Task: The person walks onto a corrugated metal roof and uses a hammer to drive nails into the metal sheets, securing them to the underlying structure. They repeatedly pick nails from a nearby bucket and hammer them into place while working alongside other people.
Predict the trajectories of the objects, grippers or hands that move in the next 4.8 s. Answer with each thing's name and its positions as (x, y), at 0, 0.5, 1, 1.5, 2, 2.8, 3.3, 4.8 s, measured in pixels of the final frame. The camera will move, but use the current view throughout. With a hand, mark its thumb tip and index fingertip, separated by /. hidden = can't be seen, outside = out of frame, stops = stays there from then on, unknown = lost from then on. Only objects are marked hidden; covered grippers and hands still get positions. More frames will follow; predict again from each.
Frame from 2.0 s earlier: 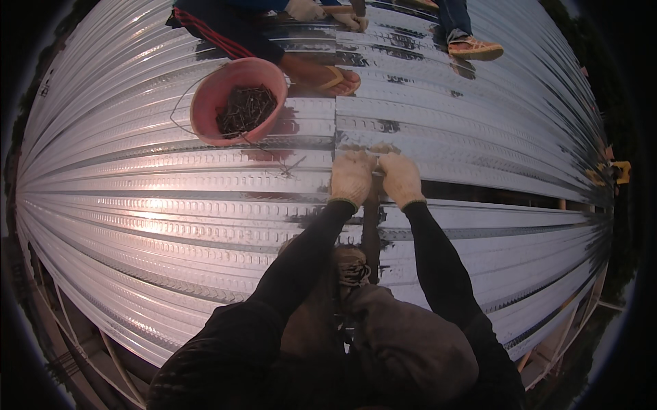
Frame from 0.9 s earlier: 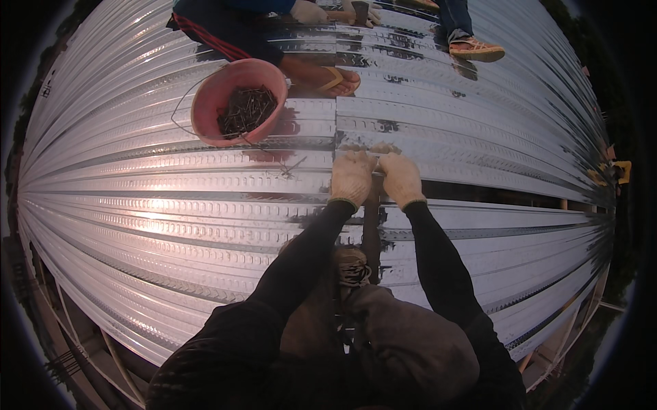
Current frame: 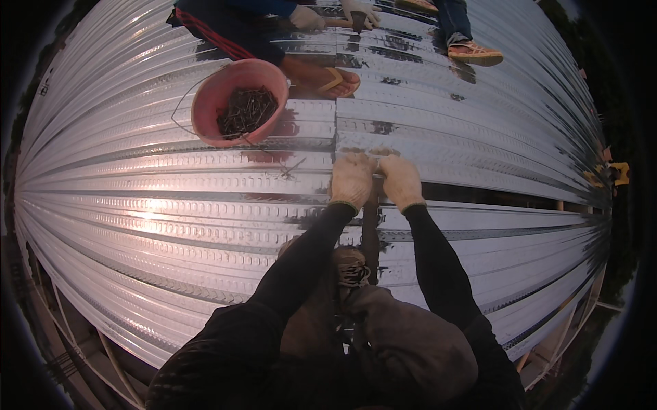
corrugated metal roofing sheet: (455, 145) (454, 143) (454, 143) (454, 144) (454, 143) (454, 144) (451, 144) (438, 146)
left hand: (367, 171)/(368, 166) (367, 169)/(369, 167) (367, 170)/(368, 166) (368, 169)/(368, 166) (367, 169)/(369, 166) (366, 170)/(367, 167) (363, 172)/(365, 170) (324, 165)/(319, 159)

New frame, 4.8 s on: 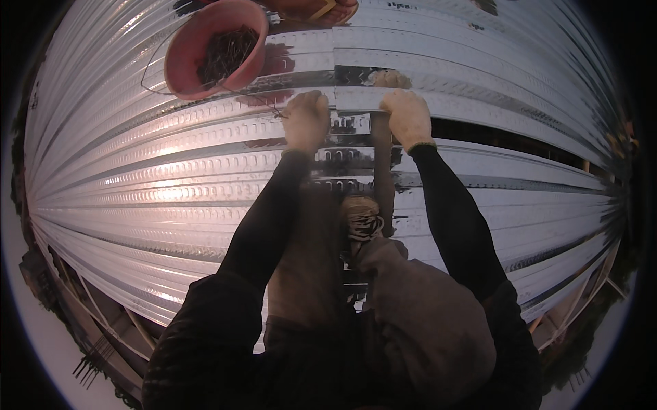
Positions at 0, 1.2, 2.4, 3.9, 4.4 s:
corrugated metal roofing sheet: (460, 79) (462, 83) (457, 84) (484, 75) (481, 77)
left hand: (326, 102)/(320, 96) (338, 111)/(323, 98) (337, 98)/(328, 96) (375, 122)/(374, 112) (373, 124)/(371, 114)

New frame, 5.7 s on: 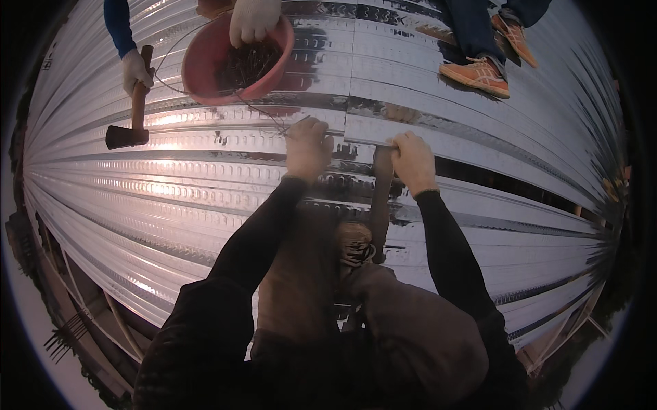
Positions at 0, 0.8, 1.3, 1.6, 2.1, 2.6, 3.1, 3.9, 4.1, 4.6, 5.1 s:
left hand: (331, 138)/(329, 126) (351, 144)/(338, 132) (351, 131)/(340, 131) (349, 133)/(341, 132) (317, 151)/(308, 143) (239, 256)/(221, 248) (230, 254)/(215, 250) (226, 256)/(214, 251) stops
right hand: (397, 150)/(395, 144) (396, 147)/(395, 143) (396, 148)/(393, 142) (396, 148)/(394, 143) (399, 149)/(396, 143) (402, 145)/(406, 143) (400, 152)/(397, 141) (385, 304)/(383, 307) (378, 298)/(375, 301) (375, 293)/(372, 298) (441, 140)/(428, 142)

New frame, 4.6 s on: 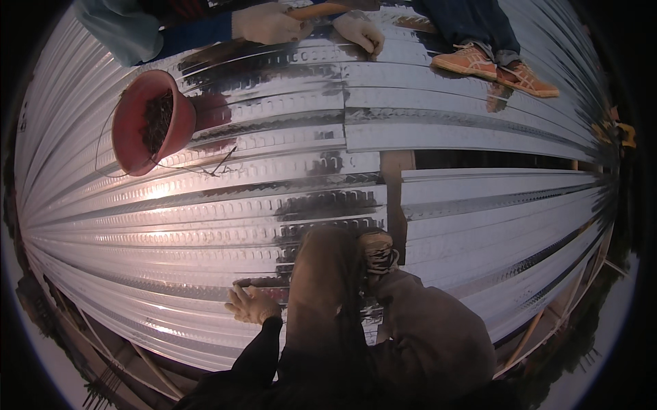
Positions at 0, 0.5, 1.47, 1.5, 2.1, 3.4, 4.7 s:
left hand: (249, 288)/(236, 286) (247, 284)/(234, 285) (365, 134)/(368, 144) (366, 135)/(368, 146) (367, 136)/(367, 148) stops
right hand: (402, 291)/(400, 296) (439, 132)/(426, 136) (426, 130)/(423, 133) stops

